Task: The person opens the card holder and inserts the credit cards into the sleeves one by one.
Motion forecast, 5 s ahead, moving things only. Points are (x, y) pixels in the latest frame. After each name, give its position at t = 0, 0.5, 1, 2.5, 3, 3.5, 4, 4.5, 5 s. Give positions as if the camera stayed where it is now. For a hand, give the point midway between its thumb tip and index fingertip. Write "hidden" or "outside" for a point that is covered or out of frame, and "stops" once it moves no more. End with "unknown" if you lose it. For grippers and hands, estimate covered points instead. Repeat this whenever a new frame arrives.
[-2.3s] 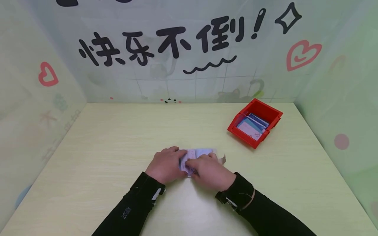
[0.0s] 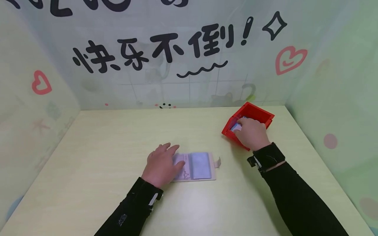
pink floral credit card: (236, 128) (237, 130) (237, 129) (241, 127) (245, 122) (235, 123) (203, 145) (193, 155) (184, 157)
left hand: (179, 153) (179, 153) (179, 154) (179, 155) (179, 155) (179, 152) (180, 149) (184, 147) (177, 147)
right hand: (232, 129) (238, 133) (240, 133) (242, 126) (243, 122) (234, 118) (204, 139) (194, 148) (198, 149)

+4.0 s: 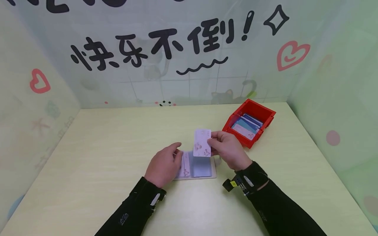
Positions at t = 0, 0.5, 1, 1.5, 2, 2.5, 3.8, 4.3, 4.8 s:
pink floral credit card: (203, 143) (192, 154) (183, 155) (175, 159) (181, 162) (183, 162) (186, 162) (188, 162) (192, 162)
left hand: (180, 147) (184, 145) (177, 145) (169, 148) (175, 151) (178, 151) (182, 152) (183, 153) (186, 153)
right hand: (204, 137) (194, 146) (198, 147) (201, 154) stops

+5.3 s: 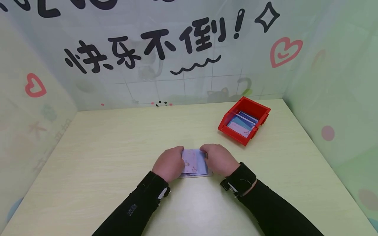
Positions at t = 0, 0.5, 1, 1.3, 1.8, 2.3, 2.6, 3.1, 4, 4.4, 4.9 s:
pink floral credit card: (190, 161) (193, 162) (197, 162) (197, 161) (197, 160) (193, 153) (187, 153) (183, 157) (181, 159) stops
left hand: (180, 152) (183, 154) (186, 155) (187, 155) (188, 156) (191, 154) (185, 152) (178, 148) (175, 153) (173, 156) (172, 156)
right hand: (199, 153) (199, 153) (199, 152) (199, 152) (197, 149) (192, 146) (190, 152) (189, 154) (190, 155) (190, 156) (208, 137)

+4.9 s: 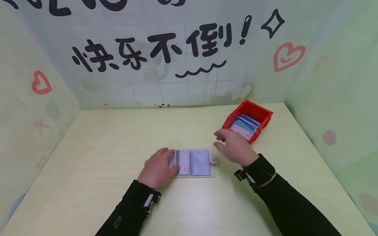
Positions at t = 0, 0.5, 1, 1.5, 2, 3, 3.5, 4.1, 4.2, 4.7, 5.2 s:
pink floral credit card: (242, 131) (242, 131) (232, 131) (232, 131) (231, 131) (238, 127) (199, 153) (192, 166) stops
right hand: (211, 140) (235, 130) (237, 134) (237, 133) (237, 134) (240, 122) (205, 139) (195, 153) stops

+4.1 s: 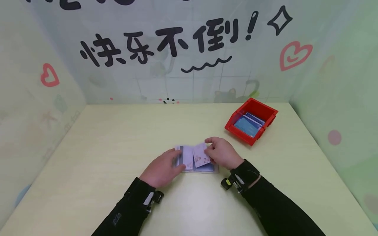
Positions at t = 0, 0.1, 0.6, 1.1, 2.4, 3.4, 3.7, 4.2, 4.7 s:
pink floral credit card: (201, 155) (202, 155) (200, 156) (201, 157) (199, 158) (191, 159) (190, 159) (187, 159) (187, 158)
right hand: (201, 146) (201, 147) (200, 147) (201, 148) (199, 149) (194, 152) (194, 151) (191, 152) (190, 151)

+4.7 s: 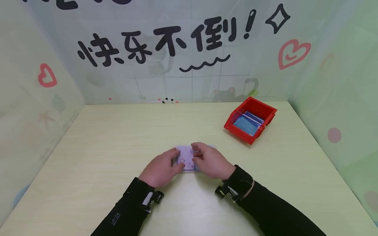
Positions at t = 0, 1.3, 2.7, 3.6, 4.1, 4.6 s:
pale pink card holder with clear sleeves: (193, 159) (196, 159) (196, 159) (198, 157) (198, 157) (201, 157)
left hand: (180, 157) (176, 149) (178, 155) (186, 153) (187, 153) (191, 153)
right hand: (190, 151) (238, 120) (209, 156) (207, 154) stops

